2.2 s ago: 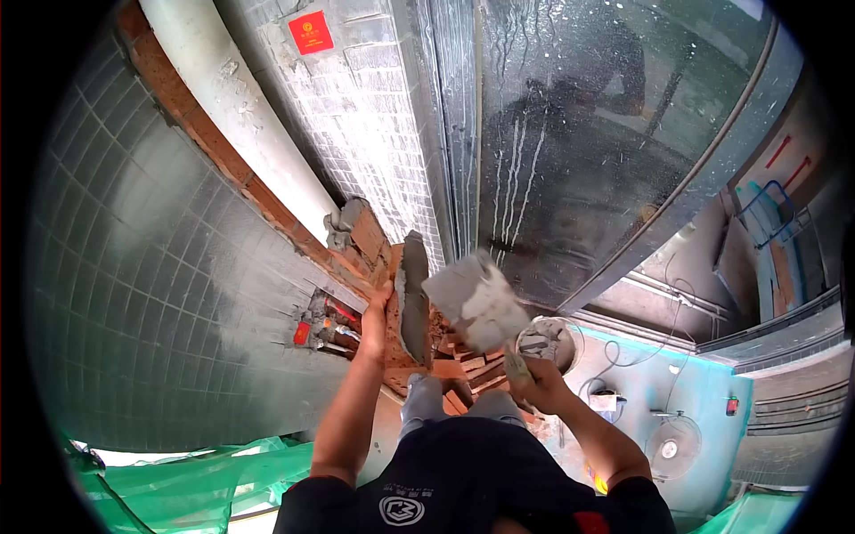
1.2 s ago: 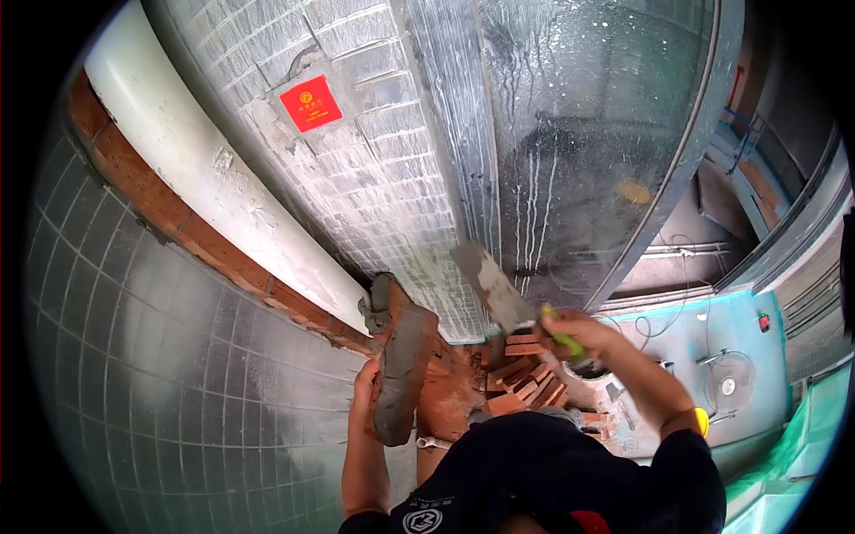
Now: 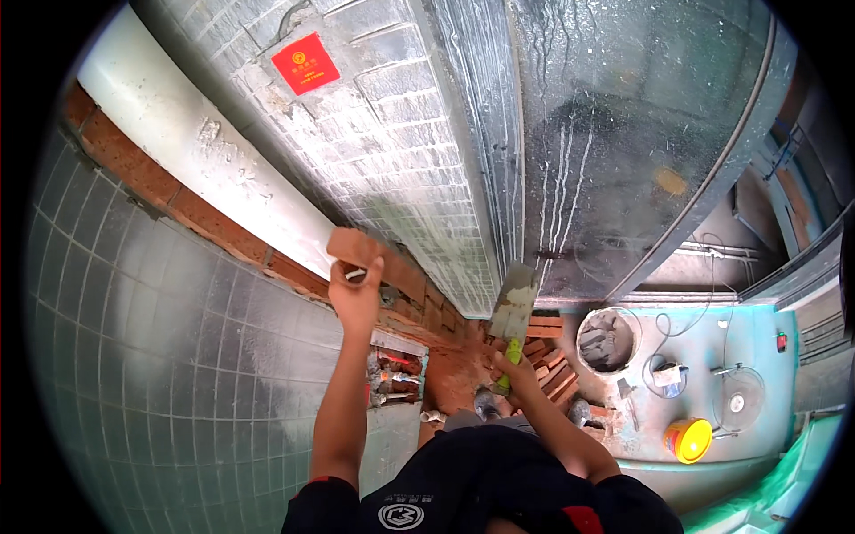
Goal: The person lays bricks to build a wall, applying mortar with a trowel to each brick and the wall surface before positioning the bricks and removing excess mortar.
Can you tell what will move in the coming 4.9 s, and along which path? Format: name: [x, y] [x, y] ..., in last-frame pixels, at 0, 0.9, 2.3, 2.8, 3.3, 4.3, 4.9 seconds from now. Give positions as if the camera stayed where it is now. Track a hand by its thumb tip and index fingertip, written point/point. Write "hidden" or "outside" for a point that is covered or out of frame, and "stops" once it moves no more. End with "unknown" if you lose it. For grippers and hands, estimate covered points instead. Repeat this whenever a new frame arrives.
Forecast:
steel trowel with green handle: [512, 318] [529, 336] [451, 293] [438, 263] [438, 267] [431, 273] [458, 272]
red clay brick: [375, 263] [321, 216] [364, 199] [375, 186] [382, 195] [376, 207] [376, 200]
left hand: [376, 260]/[362, 257] [334, 213]/[304, 215] [351, 203]/[332, 165] [367, 191]/[341, 154] [372, 199]/[347, 164] [353, 207]/[345, 181] [354, 200]/[346, 171]
right hand: [498, 354]/[498, 351] [509, 372]/[505, 367] [478, 339]/[481, 330] [463, 291]/[470, 284] [475, 301]/[476, 284] [470, 302]/[476, 293] [472, 300]/[471, 307]

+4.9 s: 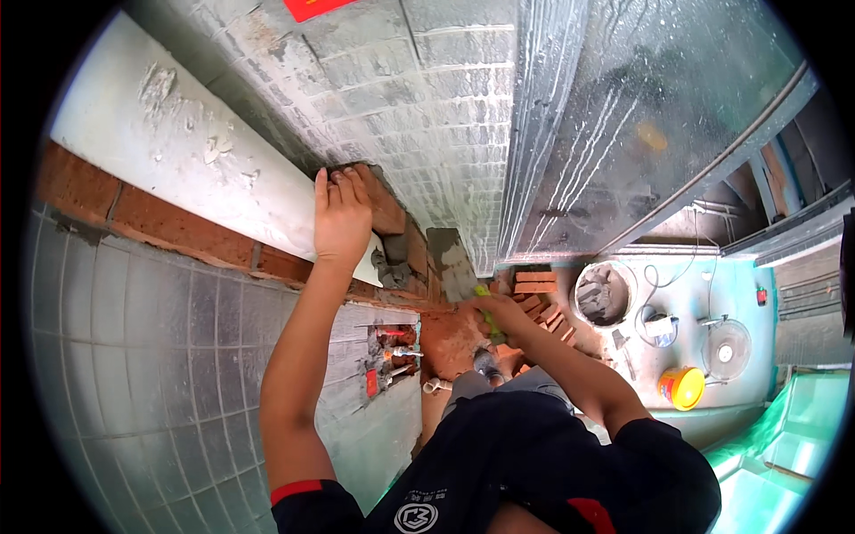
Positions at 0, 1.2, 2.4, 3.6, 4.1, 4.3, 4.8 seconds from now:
steel trowel with green handle: [458, 272] [458, 226] [451, 295] [603, 357] [606, 374] [599, 372] [586, 345]
red clay brick: [377, 200] [385, 215] [379, 213] hidden hidden hidden hidden
red clay brick: [534, 287] [534, 287] [534, 287] [534, 287] [534, 287] [534, 287] [519, 327]
left hand: [355, 199]/[347, 171] [367, 211]/[365, 183] [363, 213]/[362, 192] [494, 423]/[491, 422] [506, 382]/[503, 381] [514, 338]/[516, 329] [511, 328]/[513, 323]
right hand: [473, 300]/[472, 306] [469, 292]/[482, 276] [459, 345]/[457, 340] [587, 382]/[593, 383] [592, 401]/[596, 402] [584, 395]/[586, 397] [585, 366]/[589, 364]

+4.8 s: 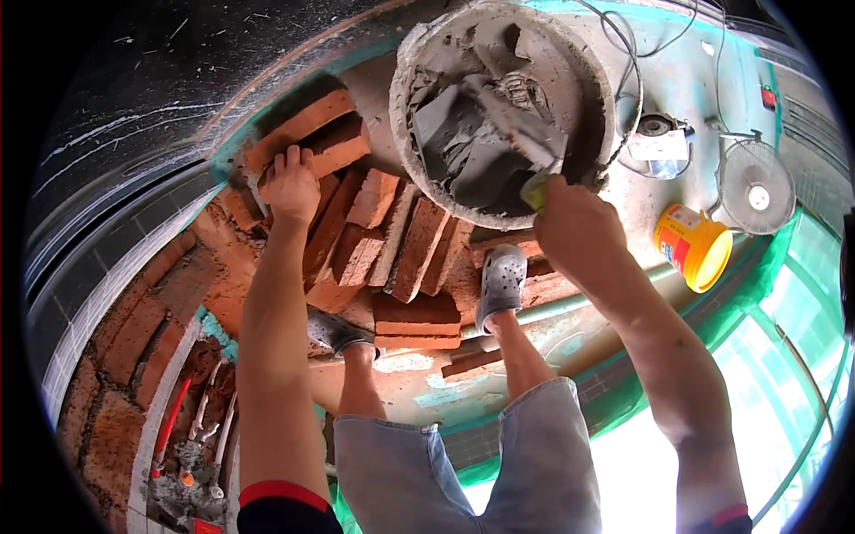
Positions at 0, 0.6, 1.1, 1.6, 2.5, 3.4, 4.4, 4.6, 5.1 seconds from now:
steel trowel with green handle: [528, 138] [518, 231] hidden hidden hidden hidden hidden hidden hidden
red clay brick: [325, 155] [231, 375] hidden hidden hidden hidden hidden hidden hidden
left hand: [307, 172]/[301, 159] [218, 403]/[221, 371] outside unknown
right hand: [546, 214]/[559, 203] [552, 351]/[556, 338] outside unknown

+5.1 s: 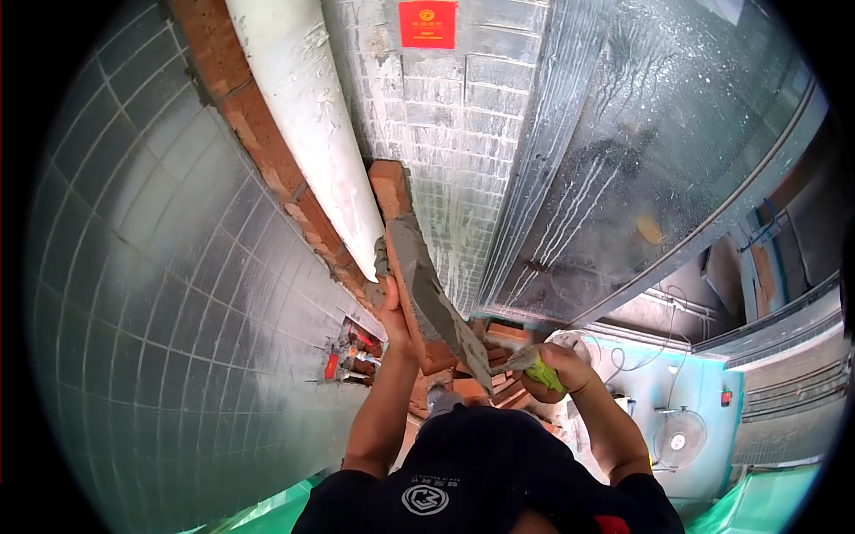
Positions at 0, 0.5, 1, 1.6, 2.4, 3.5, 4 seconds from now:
steel trowel with green handle: [465, 342] [501, 287] [487, 329] [562, 337] [579, 368] [499, 327] [443, 200]
red clay brick: [417, 300] [391, 299] [376, 299] [350, 240] [379, 225] stops
left hand: [388, 279]/[418, 271] [362, 286]/[400, 288] [339, 300]/[366, 282] [348, 247]/[326, 256] [383, 235]/[361, 241] [388, 232]/[362, 225] [389, 236]/[365, 238]
right hand: [548, 343]/[516, 374] [545, 381]/[535, 362] [510, 380]/[512, 362] [554, 393]/[566, 374] [557, 424]/[572, 405] [494, 386]/[503, 366] [472, 288]/[476, 254]

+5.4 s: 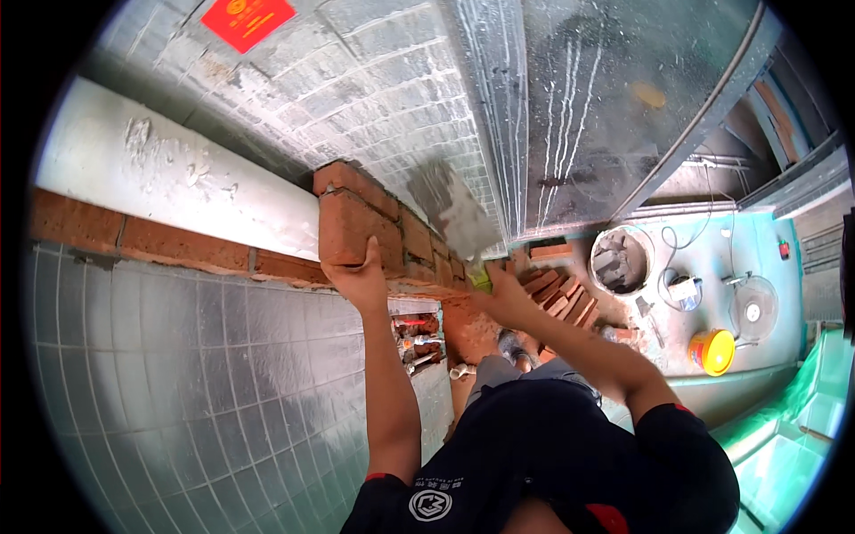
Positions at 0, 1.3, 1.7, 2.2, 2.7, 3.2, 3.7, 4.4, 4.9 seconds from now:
steel trowel with green handle: [457, 220] [584, 270] [579, 263] [400, 195] [359, 176] [367, 183] [411, 185] [387, 231] [361, 180]
left hand: [374, 238]/[347, 248] [365, 248]/[322, 241] [364, 247]/[325, 243] [369, 241]/[335, 239] [378, 242]/[349, 247] [380, 244]/[355, 250] [377, 244]/[349, 252] [381, 250]/[345, 247] [380, 240]/[340, 244]
right hand: [470, 292]/[470, 269] [579, 319]/[580, 316] [580, 316]/[575, 310] [459, 276]/[465, 251] [448, 238]/[447, 210] [449, 232]/[443, 200] [456, 269]/[463, 258] [423, 290]/[420, 294] [411, 259]/[421, 227]

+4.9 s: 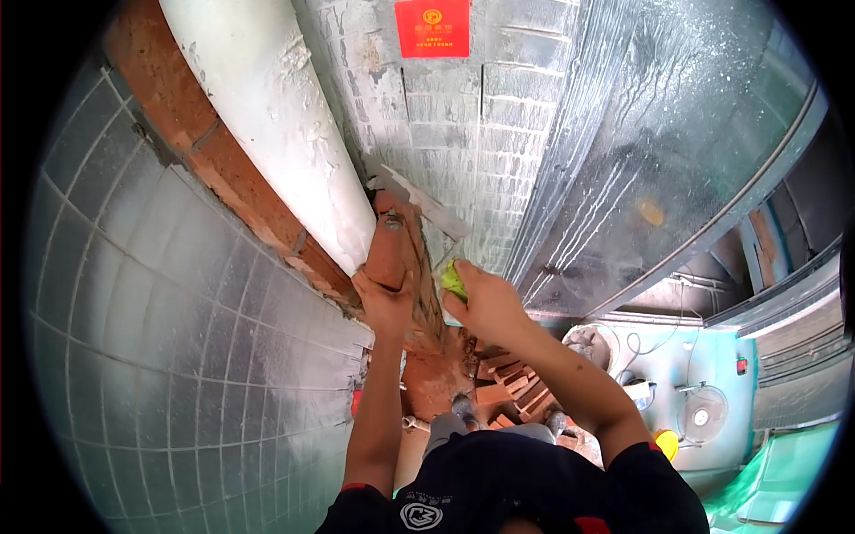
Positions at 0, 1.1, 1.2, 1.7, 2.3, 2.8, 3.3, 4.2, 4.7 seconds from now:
steel trowel with green handle: [427, 214] [477, 280] [497, 297] [535, 359] [537, 348] [456, 313] [440, 310] [428, 307] [427, 307]
left hand: [410, 273]/[371, 263] [406, 272]/[367, 260] [403, 271]/[366, 261] [403, 274]/[365, 261] [400, 249]/[389, 234] [400, 201]/[371, 186] [405, 215]/[378, 192] [399, 205]/[373, 196] [401, 205]/[376, 197]
right hand: [448, 296]/[462, 272] [497, 349]/[502, 324] [503, 364]/[512, 338] [525, 410]/[537, 394] [528, 400]/[535, 386] [440, 359]/[436, 362] [417, 360]/[416, 361] [405, 376]/[410, 371] [403, 375]/[408, 370]

